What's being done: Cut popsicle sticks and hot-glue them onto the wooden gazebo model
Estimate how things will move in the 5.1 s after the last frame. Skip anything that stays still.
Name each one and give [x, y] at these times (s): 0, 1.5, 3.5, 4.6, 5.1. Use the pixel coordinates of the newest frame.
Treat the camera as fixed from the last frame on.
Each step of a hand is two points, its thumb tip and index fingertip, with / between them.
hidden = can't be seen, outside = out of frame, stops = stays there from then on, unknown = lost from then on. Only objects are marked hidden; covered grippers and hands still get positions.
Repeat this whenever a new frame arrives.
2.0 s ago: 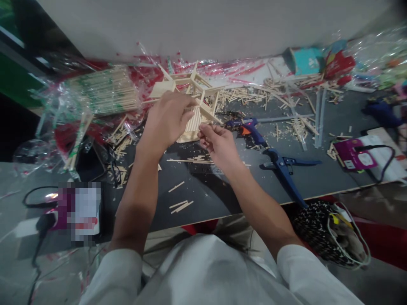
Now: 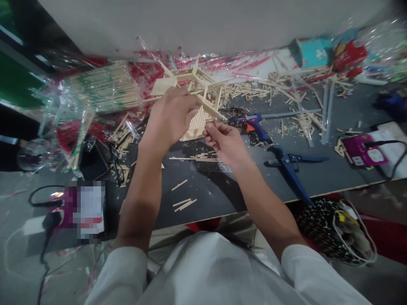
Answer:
blue hot glue gun: [254, 125] [254, 125] hidden [238, 66] [229, 74]
left hand: [196, 110]/[201, 109] [205, 111]/[199, 109] [151, 109]/[148, 113] [164, 120]/[165, 124] [178, 122]/[174, 124]

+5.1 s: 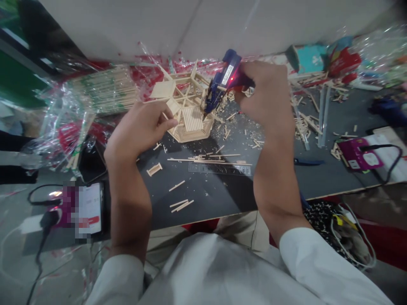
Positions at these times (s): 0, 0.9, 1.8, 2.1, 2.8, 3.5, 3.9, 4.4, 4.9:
blue hot glue gun: [225, 79] [226, 75] [232, 64] [232, 65] [282, 39] [244, 124] [249, 126] stops
short wooden stick: [177, 186] [177, 186] [177, 186] [177, 186] [177, 186] [177, 186] [175, 190] [192, 144] [201, 138]
left hand: [176, 124]/[173, 126] [176, 123]/[172, 125] [175, 123]/[174, 128] [175, 123]/[175, 128] [174, 125]/[172, 128] [172, 124]/[170, 128] [171, 124]/[168, 127] [187, 132]/[185, 133] [196, 135]/[197, 140]
right hand: [236, 95]/[231, 87] [236, 91]/[232, 70] [240, 83]/[236, 54] [241, 81]/[236, 55] [258, 79]/[288, 35] [227, 142]/[232, 141] [178, 194]/[178, 198] [191, 150]/[196, 151] [201, 141]/[203, 145]

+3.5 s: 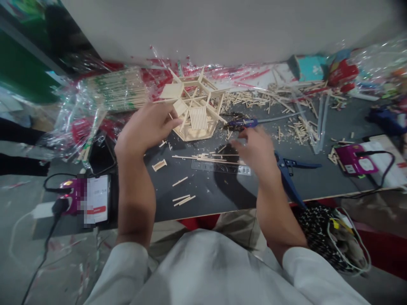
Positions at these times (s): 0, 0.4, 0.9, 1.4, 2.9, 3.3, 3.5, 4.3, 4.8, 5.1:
short wooden stick: [179, 181] [178, 185] [198, 141] [206, 135] [210, 122] [210, 122] [210, 122] [209, 122] [208, 117] [208, 117]
left hand: [180, 121]/[178, 125] [179, 121]/[176, 125] [195, 128]/[192, 130] [201, 132]/[202, 137] [205, 120]/[208, 118] [202, 122]/[207, 119] [203, 122]/[207, 119] [202, 121]/[208, 118] [200, 119]/[205, 113] [193, 113]/[194, 115]
right hand: [230, 142]/[234, 141] [181, 188]/[180, 192] [197, 146]/[200, 147] [207, 137]/[207, 142] [207, 121]/[212, 133] [207, 118]/[214, 133] [207, 119]/[213, 133] [206, 122]/[210, 132] [219, 126]/[221, 137] [220, 136]/[221, 137]

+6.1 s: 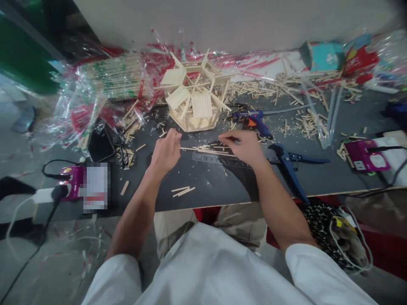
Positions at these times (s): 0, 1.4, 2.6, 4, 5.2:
left hand: [181, 135]/[179, 144] [178, 132]/[180, 135] [165, 129]/[169, 131] [155, 179]/[159, 177] [157, 174]/[160, 177]
right hand: [221, 140]/[219, 141] [230, 164]/[229, 158] [221, 166]/[221, 162] [227, 146]/[228, 147] [228, 147]/[228, 149]

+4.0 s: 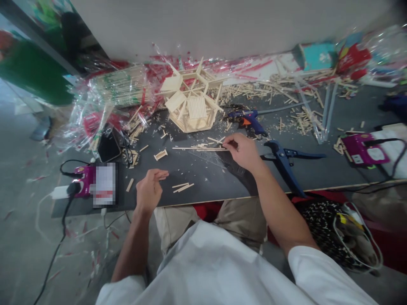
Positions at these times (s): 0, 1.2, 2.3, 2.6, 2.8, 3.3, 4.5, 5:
short wooden stick: [181, 186] [181, 186] [181, 186] [181, 186] [181, 186] [183, 185] [206, 132] [206, 131]
longer wooden stick: hidden hidden hidden hidden hidden [214, 148] [216, 125] [211, 125]
left hand: [157, 176]/[161, 174] [159, 171]/[162, 174] [155, 168]/[160, 168] [171, 178]/[173, 172] [180, 188]/[181, 183] [179, 186]/[181, 190] [206, 137]/[208, 136] [206, 137]/[207, 127]
right hand: [224, 144]/[224, 145] [224, 145]/[224, 147] [224, 146]/[223, 148] [223, 147]/[223, 149] [223, 146]/[223, 148] [223, 147]/[224, 149] [212, 134]/[213, 135] [210, 135]/[211, 135]

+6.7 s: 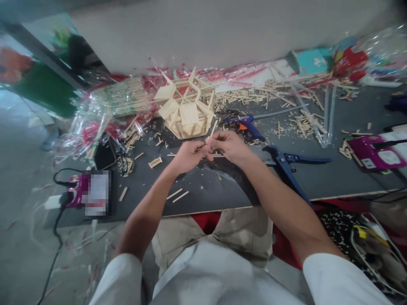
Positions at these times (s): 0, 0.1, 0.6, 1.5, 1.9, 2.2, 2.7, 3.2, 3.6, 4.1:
blue cutting shears: [284, 164] [284, 164] [284, 164] [285, 164] [227, 178] [216, 174] [213, 178] [207, 178] [203, 179] [209, 185]
short wooden stick: [208, 142] [208, 141] [205, 150] [194, 155] [196, 166] [197, 172] [194, 173] [189, 175] [187, 179] [176, 194]
longer wooden stick: [212, 131] [214, 129] [212, 142] [198, 147] [198, 157] [202, 163] [199, 165] [194, 167] [191, 169] [178, 192]
left hand: [210, 147]/[211, 157] [207, 145]/[210, 155] [203, 155]/[203, 165] [202, 160]/[198, 171] [202, 169]/[199, 179] [201, 177]/[199, 187] [196, 179]/[195, 189] [190, 183]/[189, 191] [191, 185]/[188, 195] [181, 196]/[182, 207]
right hand: [205, 142]/[211, 145] [205, 141]/[210, 143] [213, 151]/[214, 156] [292, 175]/[288, 169] [232, 189]/[231, 191] [216, 184]/[221, 190] [213, 188]/[211, 187] [204, 184]/[218, 193] [203, 184]/[220, 194] [213, 189]/[228, 196]

